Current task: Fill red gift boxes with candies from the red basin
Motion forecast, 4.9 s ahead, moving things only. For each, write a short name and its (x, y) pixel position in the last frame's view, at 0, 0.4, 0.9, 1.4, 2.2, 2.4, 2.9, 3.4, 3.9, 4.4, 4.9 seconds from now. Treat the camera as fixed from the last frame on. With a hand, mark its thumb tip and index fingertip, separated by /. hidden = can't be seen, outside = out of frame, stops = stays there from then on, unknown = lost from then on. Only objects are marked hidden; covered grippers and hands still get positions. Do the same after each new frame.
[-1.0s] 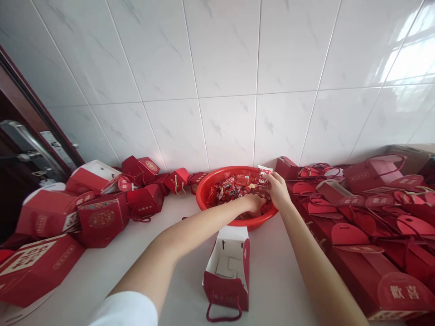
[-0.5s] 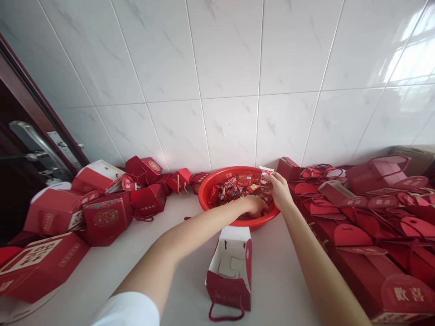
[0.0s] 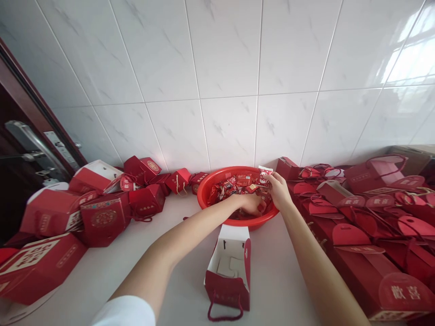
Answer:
left hand: (259, 216)/(260, 216) (249, 199)/(257, 189) (242, 183)/(246, 177) (253, 191)/(253, 189) (245, 201)/(249, 200) (238, 210)/(245, 208) (236, 217)/(242, 195) (234, 217)/(239, 209) (241, 218)/(245, 210) (243, 190)/(245, 177) (241, 187)/(244, 175)
right hand: (263, 175)/(264, 175) (261, 173)/(260, 173) (256, 176)/(256, 174) (256, 177)/(255, 176) (257, 176)/(257, 175) (260, 176)/(261, 176) (260, 176)/(263, 177) (260, 175)/(263, 178) (259, 175)/(262, 177) (263, 173)/(266, 174) (259, 175)/(260, 175)

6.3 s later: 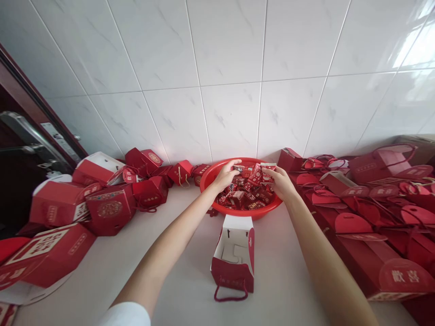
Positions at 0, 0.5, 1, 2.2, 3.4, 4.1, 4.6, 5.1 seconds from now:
left hand: (238, 172)/(243, 163) (249, 174)/(250, 170) (248, 178)/(249, 169) (249, 179)/(252, 172) (241, 167)/(246, 170) (227, 188)/(230, 189) (243, 199)/(250, 188) (242, 189)/(240, 181)

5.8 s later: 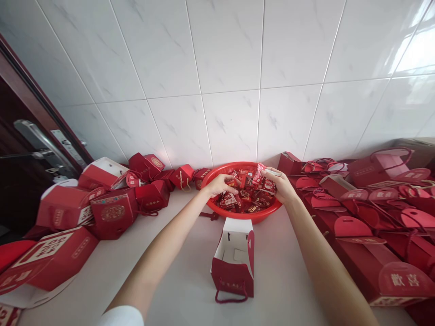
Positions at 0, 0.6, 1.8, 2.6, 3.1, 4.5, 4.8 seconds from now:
bunch of red-wrapped candies: (264, 180) (261, 179) (247, 179) (235, 216) (224, 227) (234, 256) (234, 256)
left hand: (240, 195)/(239, 185) (241, 179)/(246, 178) (248, 183)/(246, 176) (228, 246)/(245, 214) (215, 251)/(234, 221) (222, 194)/(227, 194) (222, 195)/(226, 190)
right hand: (260, 171)/(262, 172) (258, 172)/(261, 173) (248, 178)/(243, 176) (237, 219)/(247, 225) (227, 233)/(231, 240) (284, 293)/(251, 257) (297, 272)/(265, 230)

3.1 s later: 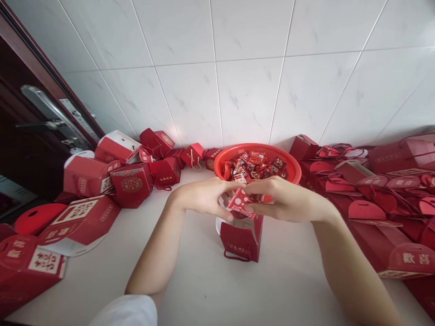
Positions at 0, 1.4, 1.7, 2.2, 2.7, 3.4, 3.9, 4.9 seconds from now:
small red gift box with cord handles: (241, 235) (241, 235) (241, 235) (241, 235) (241, 235) (244, 230) (254, 241) (261, 252)
bunch of red-wrapped candies: (241, 202) (248, 227) (248, 227) (248, 227) (248, 227) hidden hidden hidden
red candy packet with white label: hidden hidden (236, 166) (248, 167) (255, 177) (253, 231) (253, 231) hidden
left hand: (233, 221)/(249, 197) (232, 173)/(236, 174) (232, 174)/(236, 170) (247, 173)/(248, 154) (246, 183)/(255, 165) (232, 210)/(244, 203) (243, 218)/(239, 227) (256, 249)/(259, 237)
right hand: (247, 206)/(250, 213) (307, 258)/(277, 227) (322, 242)/(293, 204) (289, 186)/(275, 170) (271, 176)/(261, 182) (257, 199)/(247, 197) (272, 270)/(282, 243) (273, 248)/(274, 233)

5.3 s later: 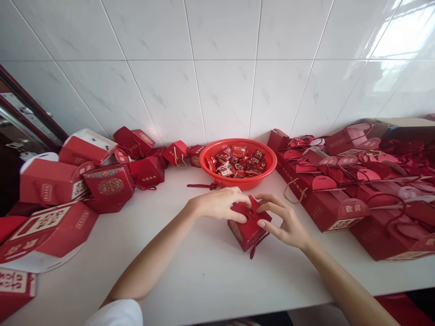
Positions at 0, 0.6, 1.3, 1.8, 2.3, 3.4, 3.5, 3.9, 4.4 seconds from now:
small red gift box with cord handles: (249, 225) (253, 226) (260, 225) (259, 225) (259, 226) (255, 230) stops
left hand: (247, 222)/(251, 211) (257, 222)/(255, 212) (259, 215)/(265, 200) (261, 204)/(263, 191) (260, 203)/(260, 191) (257, 203)/(260, 202) (256, 202)/(260, 202) (257, 204)/(262, 201) (258, 204)/(262, 198)
right hand: (258, 221)/(256, 215) (256, 212)/(255, 215) (266, 199)/(265, 203) (268, 207)/(261, 204) (266, 216)/(260, 207) (262, 215)/(258, 218) (262, 216)/(257, 216) (261, 216)/(256, 214) (260, 218)/(258, 211)

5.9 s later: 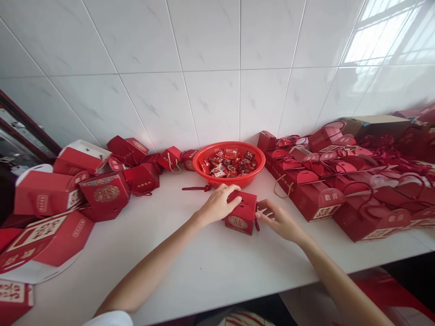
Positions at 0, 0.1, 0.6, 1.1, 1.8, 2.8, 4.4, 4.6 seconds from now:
small red gift box with cord handles: (241, 213) (241, 213) (240, 213) (242, 213) (241, 215) (259, 207) hidden (346, 154)
left hand: (240, 198)/(241, 191) (239, 198)/(240, 191) (239, 199)/(237, 192) (238, 198)/(234, 193) (231, 193)/(232, 185) (258, 198)/(249, 173) (248, 220)/(251, 217) (248, 221)/(252, 218)
right hand: (256, 212)/(255, 211) (256, 211)/(254, 207) (258, 206)/(256, 207) (255, 196)/(261, 203) (252, 191)/(254, 195) (257, 179)/(260, 181) unknown

